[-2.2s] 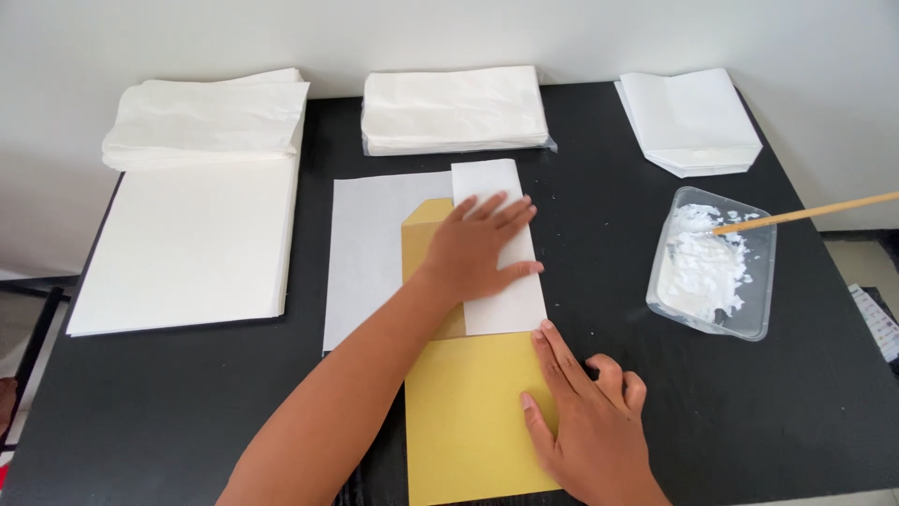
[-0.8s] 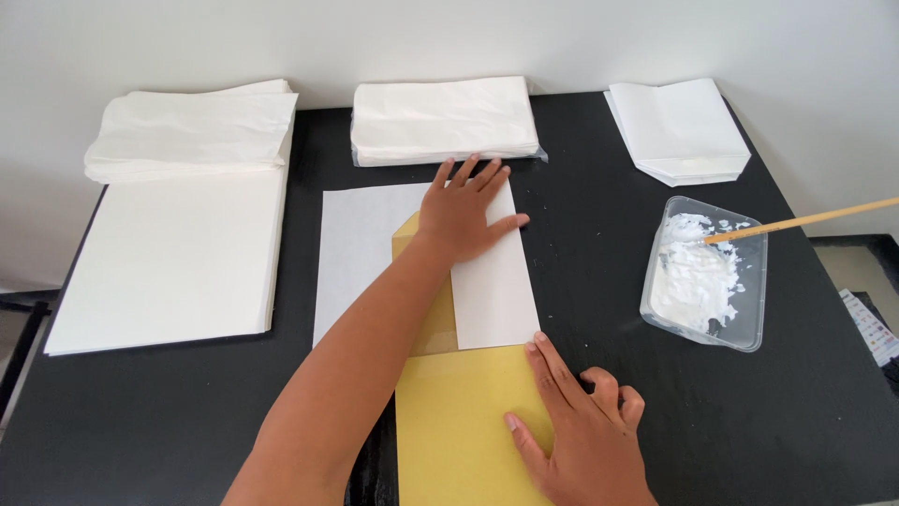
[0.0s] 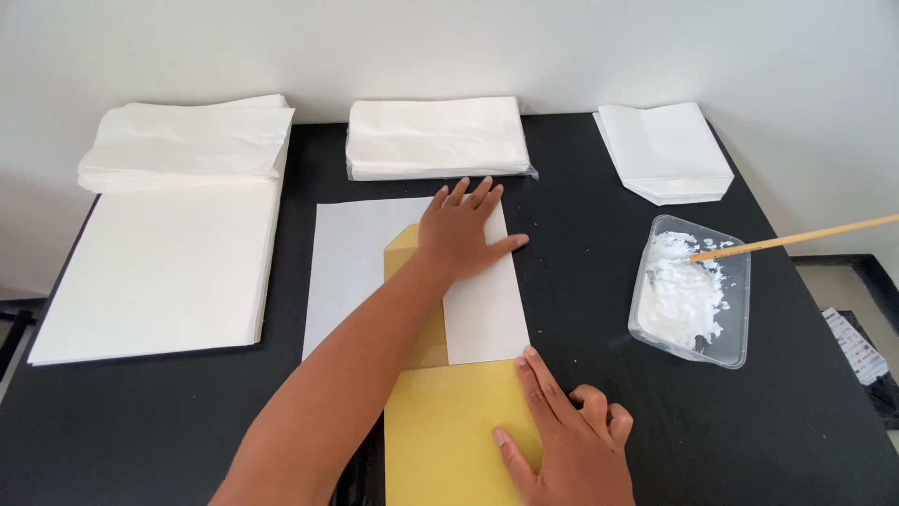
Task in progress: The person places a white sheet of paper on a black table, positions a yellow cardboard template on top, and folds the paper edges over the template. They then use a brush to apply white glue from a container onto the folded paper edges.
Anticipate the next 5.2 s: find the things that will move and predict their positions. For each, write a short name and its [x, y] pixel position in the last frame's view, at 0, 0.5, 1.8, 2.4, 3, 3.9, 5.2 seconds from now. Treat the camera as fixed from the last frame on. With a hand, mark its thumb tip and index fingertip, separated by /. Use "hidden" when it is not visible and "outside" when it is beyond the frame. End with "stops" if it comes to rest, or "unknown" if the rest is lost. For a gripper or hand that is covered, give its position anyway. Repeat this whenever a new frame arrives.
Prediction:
white paper sheet: [369, 281] [363, 284] [365, 282] [368, 287] [406, 318] stops
yellow cardboard template: [454, 382] [456, 407] [451, 387] [459, 397] [533, 428] [524, 435] [527, 435]
long wooden glue brush: [787, 240] [787, 240] [787, 240] [787, 240] [787, 240] [787, 240] [807, 228]
left hand: [524, 237]/[498, 188] [529, 324]/[517, 273] [513, 251]/[504, 217] [507, 334]/[502, 268] [523, 488]/[528, 393] stops
right hand: [501, 432]/[524, 362] [499, 434]/[520, 361] [498, 436]/[521, 364] [503, 441]/[526, 368] [551, 477]/[572, 403] [518, 308]/[528, 264] [802, 218]/[789, 226]

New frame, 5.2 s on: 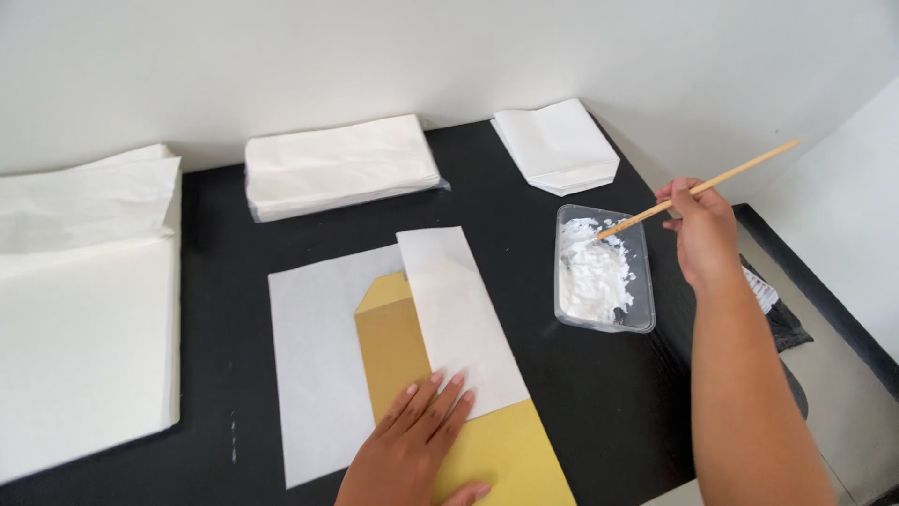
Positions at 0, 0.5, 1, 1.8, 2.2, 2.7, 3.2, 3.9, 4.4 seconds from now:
long wooden glue brush: [684, 194] [722, 199] [703, 202] [706, 202] [706, 206] [704, 208] [704, 208] [695, 204] [713, 208]
right hand: [676, 187]/[668, 195] [689, 195]/[679, 201] [670, 195]/[672, 203] [675, 196]/[669, 198] [669, 200]/[661, 204] [674, 201]/[666, 206] [673, 200]/[661, 205] [668, 197]/[663, 202] [690, 200]/[680, 208]

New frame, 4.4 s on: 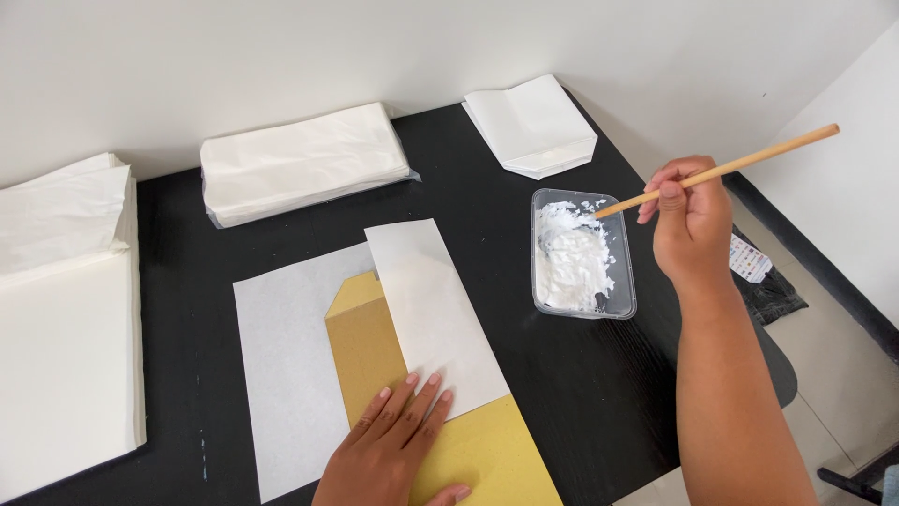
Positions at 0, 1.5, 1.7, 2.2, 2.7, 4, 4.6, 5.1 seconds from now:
yellow cardboard template: [465, 439] [462, 439] [464, 438] [463, 439] [464, 440] [464, 438] [468, 438] [392, 378]
long wooden glue brush: [695, 180] [706, 190] [682, 214] [731, 207] [750, 222] [693, 206] [616, 205] [290, 243]
left hand: [473, 486]/[450, 391] [472, 483]/[450, 391] [471, 483]/[451, 391] [472, 484]/[451, 391] [474, 487]/[453, 392] [473, 487]/[454, 392] [473, 492]/[450, 410] [479, 487]/[448, 413]
right hand: [669, 175]/[660, 184] [684, 198]/[680, 196] [664, 210]/[661, 214] [726, 191]/[712, 197] [767, 192]/[757, 194] [694, 184]/[689, 189] [644, 164]/[636, 169] [276, 237]/[272, 207]

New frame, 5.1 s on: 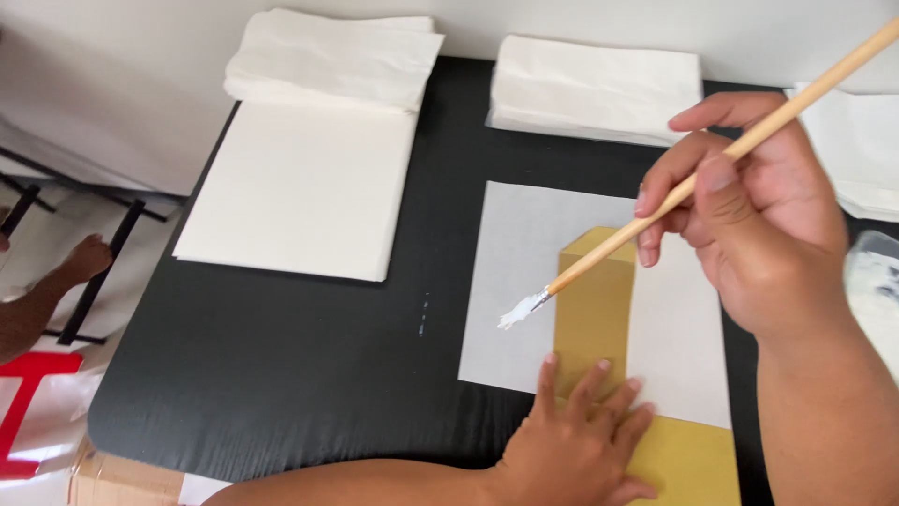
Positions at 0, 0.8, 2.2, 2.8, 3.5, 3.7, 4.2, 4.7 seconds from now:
white paper sheet: [541, 281] [508, 294] [518, 280] [527, 300] stops
yellow cardboard template: [597, 344] [595, 353] [593, 349] [589, 352] [598, 366] stops
long wooden glue brush: [695, 183] [536, 236] [553, 225] [564, 215] [548, 226] [542, 228] [550, 223] [558, 216]
left hand: [660, 495]/[645, 409] [632, 423]/[640, 409] [643, 411]/[633, 400] [647, 403]/[625, 386] [617, 387]/[603, 365] stops
right hand: [706, 172]/[681, 136] [512, 249]/[502, 233] [531, 235]/[522, 218] [559, 206]/[548, 193] [535, 224]/[526, 211] [526, 229]/[520, 216] [534, 228]/[525, 212] [536, 226]/[530, 210]

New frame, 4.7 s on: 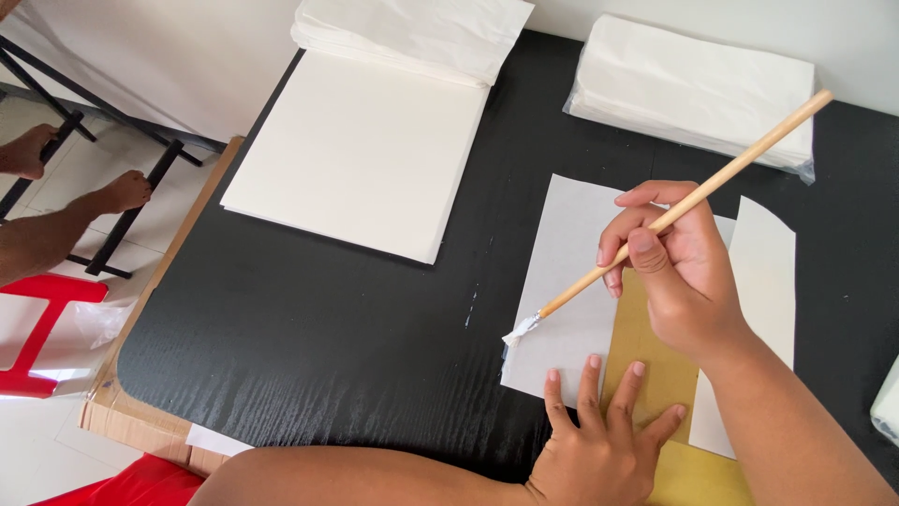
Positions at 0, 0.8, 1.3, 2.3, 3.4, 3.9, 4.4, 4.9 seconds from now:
long wooden glue brush: [660, 225] [665, 206] [666, 200] [689, 190] [716, 184] [709, 184] [716, 182] [722, 179]
left hand: [676, 418]/[673, 389] [664, 422]/[692, 395] [676, 419]/[678, 384] [676, 419]/[675, 386] [665, 423]/[693, 396] [673, 421]/[674, 389] [667, 423]/[683, 392] [667, 424]/[687, 393]
right hand: [634, 232]/[624, 212] [628, 199]/[644, 202] [622, 198]/[643, 201] [639, 192]/[662, 195] [692, 180]/[698, 154] [667, 189]/[673, 164] [665, 191]/[671, 169] [670, 186]/[678, 165]

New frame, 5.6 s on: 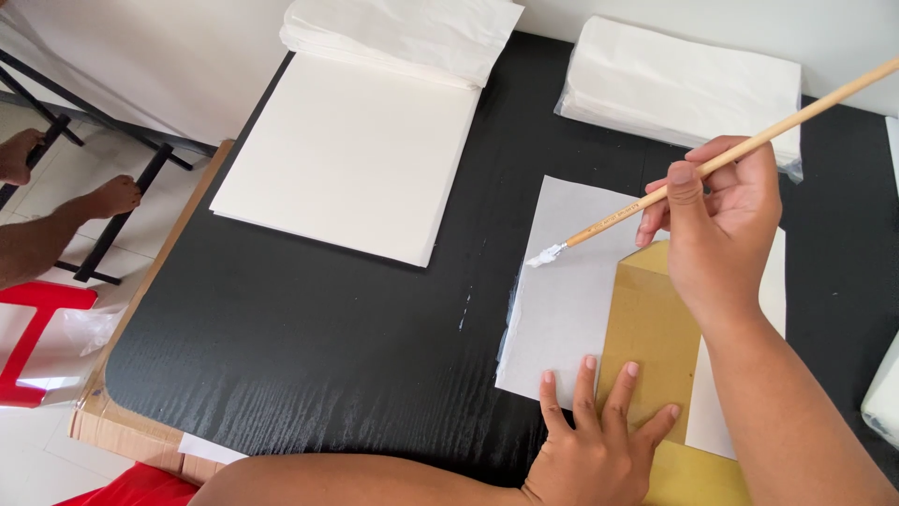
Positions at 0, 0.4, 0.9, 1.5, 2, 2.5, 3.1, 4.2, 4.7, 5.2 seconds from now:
long wooden glue brush: [709, 167] [705, 163] [688, 143] [609, 117] [614, 116] [627, 108] [638, 100] [658, 89] [680, 81] [716, 83]
right hand: [677, 153]/[693, 164] [665, 156]/[682, 166] [687, 111]/[691, 138] [578, 101]/[606, 124] [584, 99]/[615, 118] [597, 89]/[628, 106] [607, 83]/[638, 95] [618, 78]/[655, 93] [632, 77]/[665, 90] [703, 67]/[698, 65]

